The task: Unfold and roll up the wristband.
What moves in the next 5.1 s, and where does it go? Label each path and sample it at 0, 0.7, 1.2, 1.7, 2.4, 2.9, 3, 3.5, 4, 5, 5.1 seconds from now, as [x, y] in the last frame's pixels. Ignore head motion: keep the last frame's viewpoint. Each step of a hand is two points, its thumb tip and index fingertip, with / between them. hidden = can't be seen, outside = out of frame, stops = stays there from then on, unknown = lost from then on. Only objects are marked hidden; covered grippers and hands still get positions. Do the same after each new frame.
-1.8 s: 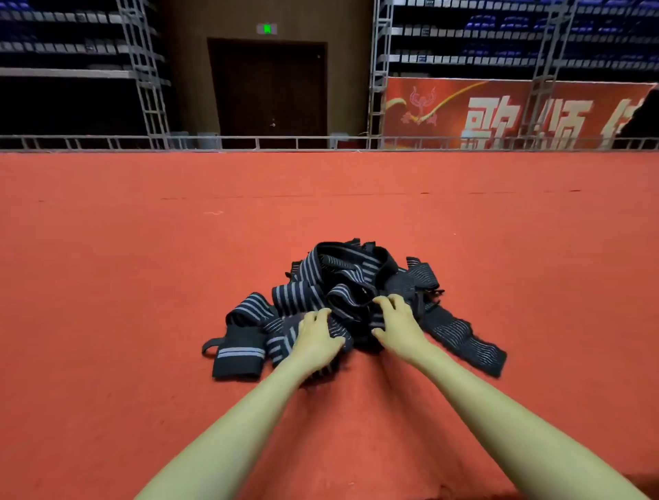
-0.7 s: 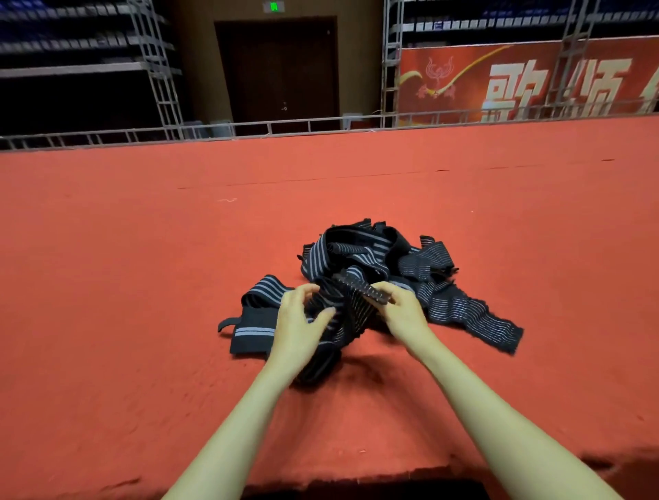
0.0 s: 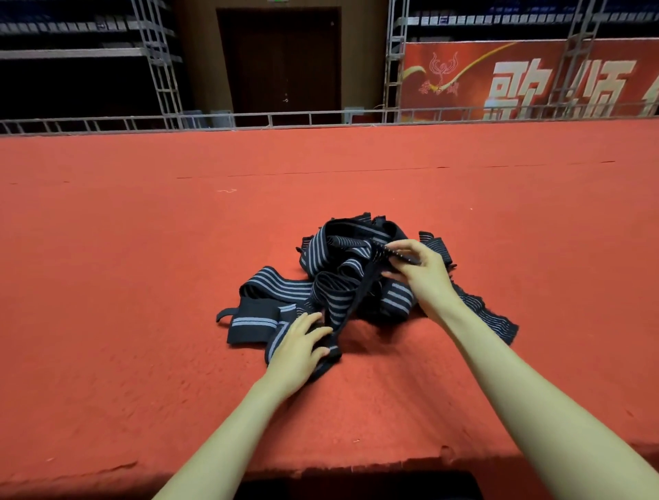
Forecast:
black pinstriped wristband: [369, 273] [356, 223] [317, 254] [261, 247] [262, 252] [285, 246] [294, 265] [290, 284] [296, 252] [267, 259] [265, 268]
black wrap with wide grey stripes: [307, 335] [305, 326] [305, 326] [299, 314] [279, 286] [279, 286] [279, 286] [279, 286] [279, 286] [321, 313] [320, 313]
left hand: [327, 343]/[330, 322] [337, 239]/[328, 213] [296, 235]/[293, 241] [232, 250]/[235, 251] [238, 258]/[239, 257] [260, 262]/[265, 269] [292, 276]/[274, 292] [321, 353]/[314, 328] [310, 330]/[308, 311] [240, 232]/[245, 235] [244, 228]/[250, 231]
right hand: [392, 262]/[385, 251] [366, 196]/[361, 195] [317, 298]/[317, 285] [321, 320]/[322, 315] [308, 287]/[309, 284] [319, 228]/[310, 231] [317, 242]/[313, 251] [322, 259]/[316, 259] [320, 213]/[313, 214] [352, 303]/[361, 291] [348, 304]/[359, 289]

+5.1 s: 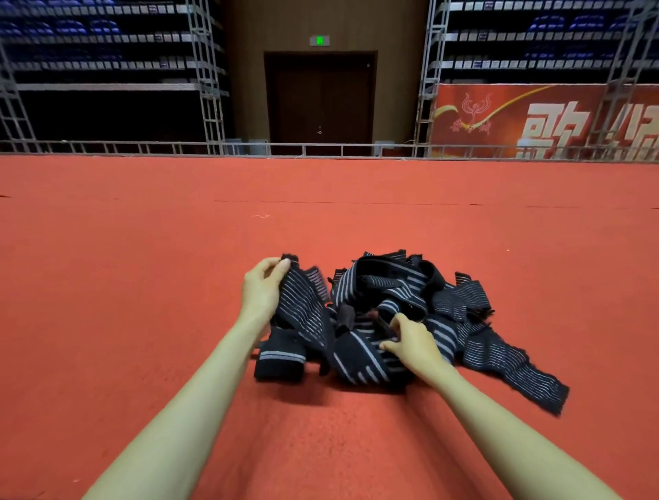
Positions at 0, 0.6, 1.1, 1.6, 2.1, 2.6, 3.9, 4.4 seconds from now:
black pinstriped wristband: [303, 301] [320, 294] [317, 338] [389, 310] [389, 335] [379, 375] [391, 445] [410, 448]
black wrap with wide grey stripes: [366, 359] [361, 378] [352, 356] stops
left hand: [286, 260]/[291, 263] [310, 251]/[317, 257] [328, 285]/[335, 288] [383, 321]/[368, 309] [321, 364]/[318, 357] [287, 389]/[295, 385] [353, 442]/[344, 412] [421, 366]/[419, 353]
right hand: [381, 343]/[393, 329] [343, 363]/[341, 338] [343, 313]/[334, 274] [377, 282]/[373, 289] [450, 298]/[451, 305] [484, 366]/[479, 364] [413, 446]/[410, 415] [453, 380]/[451, 360]

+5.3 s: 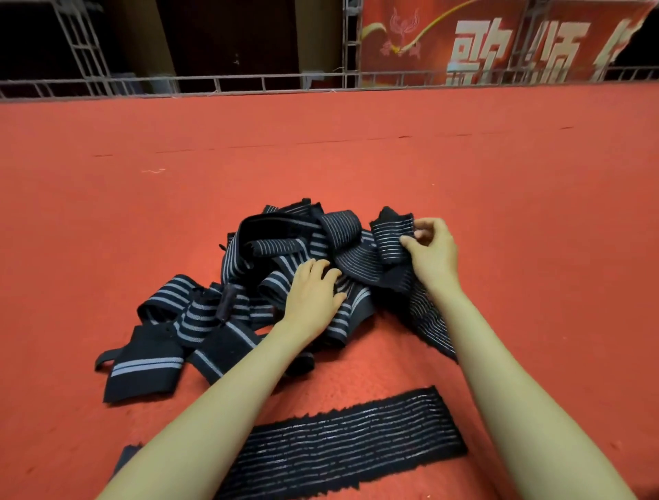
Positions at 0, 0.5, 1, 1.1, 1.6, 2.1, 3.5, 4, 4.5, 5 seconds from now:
black pinstriped wristband: [392, 239] [378, 283] [379, 285] [377, 285] [372, 294] [380, 295] [396, 278] [425, 279] [449, 285] [386, 332]
left hand: [345, 288]/[337, 264] [364, 267]/[361, 248] [367, 264]/[365, 264] [369, 269]/[366, 269] [358, 277]/[360, 272] [372, 273]/[377, 276] [371, 289]/[357, 293] [364, 291]/[346, 297] [406, 275]/[403, 259] [341, 306]/[341, 302]
right hand: [402, 238]/[411, 226] [378, 266]/[380, 251] [372, 267]/[384, 251] [375, 264]/[384, 248] [374, 276]/[375, 254] [377, 249]/[383, 263] [402, 251]/[403, 258] [445, 251]/[446, 253] [465, 248]/[460, 253] [400, 355]/[408, 349]

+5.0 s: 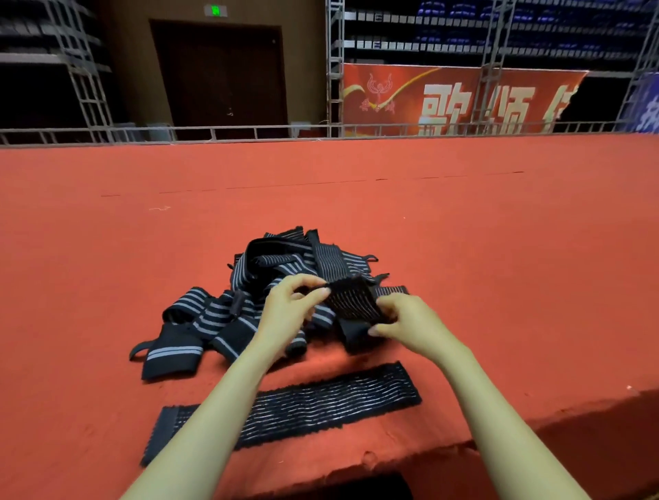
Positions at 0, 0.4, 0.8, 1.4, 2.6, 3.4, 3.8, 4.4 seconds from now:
black pinstriped wristband: [355, 301] [307, 358] [310, 388] [309, 387] [287, 406] [277, 408] [289, 404] [296, 403]
left hand: [326, 290]/[326, 287] [261, 350]/[266, 352] [231, 398]/[227, 375] [231, 400]/[220, 365] [171, 428]/[154, 394] [177, 431]/[170, 408] [174, 430]/[163, 407] [178, 423]/[174, 417]
right hand: [369, 328]/[374, 322] [346, 362]/[349, 359] [370, 371]/[383, 356] [385, 363]/[381, 353] [398, 376]/[413, 363] [282, 396]/[286, 389] [212, 432]/[208, 413] [210, 438]/[204, 414]

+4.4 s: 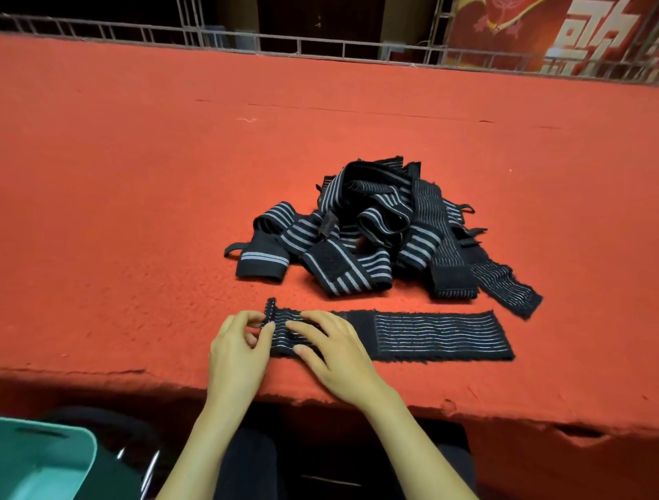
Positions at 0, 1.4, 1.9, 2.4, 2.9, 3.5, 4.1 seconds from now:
black pinstriped wristband: [379, 335] [404, 335] [406, 334] [404, 334] [372, 336] [347, 335] [388, 337]
left hand: [270, 323]/[267, 317] [311, 337]/[313, 322] [307, 341]/[310, 324] [311, 335]/[305, 319] [291, 342]/[289, 328] [287, 342]/[279, 319] [329, 343]/[326, 320]
right hand: [296, 343]/[289, 321] [330, 351]/[332, 320] [331, 345]/[338, 343] [327, 347]/[329, 331] [306, 356]/[308, 328] [327, 350]/[327, 331] [330, 351]/[332, 335]

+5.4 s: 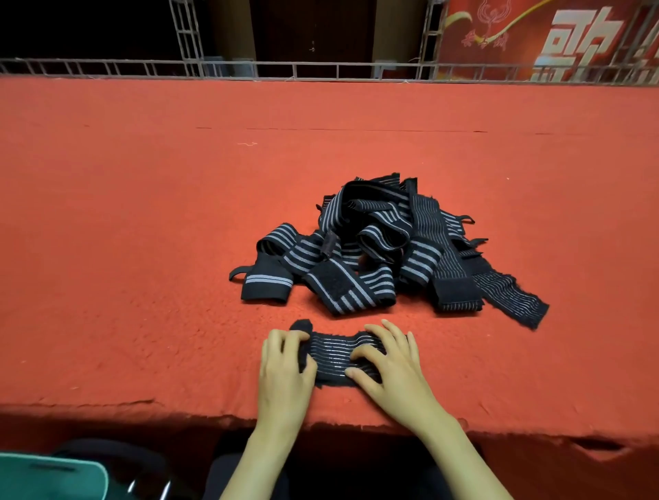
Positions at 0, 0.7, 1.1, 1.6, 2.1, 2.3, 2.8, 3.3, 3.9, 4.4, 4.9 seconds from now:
black pinstriped wristband: [335, 358] [353, 357] [352, 358] [340, 350] [338, 349] [339, 350] [359, 344] [361, 347] [367, 336] [364, 336] [330, 324]
left hand: [306, 363]/[305, 340] [326, 357]/[309, 338] [319, 354]/[305, 333] [338, 361]/[329, 345] [326, 352]/[313, 325] [331, 350]/[322, 324] [375, 357]/[368, 332] [358, 351]/[345, 329] [360, 341]/[359, 300] [364, 343]/[370, 313] [325, 335]/[316, 309]
right hand: [349, 370]/[351, 359] [393, 352]/[421, 337] [400, 349]/[399, 333] [368, 339]/[365, 329] [370, 339]/[370, 323] [371, 339]/[366, 326] [380, 337]/[372, 328] [378, 331]/[373, 325] [373, 338]/[371, 305] [378, 344]/[373, 318] [340, 330]/[343, 300]

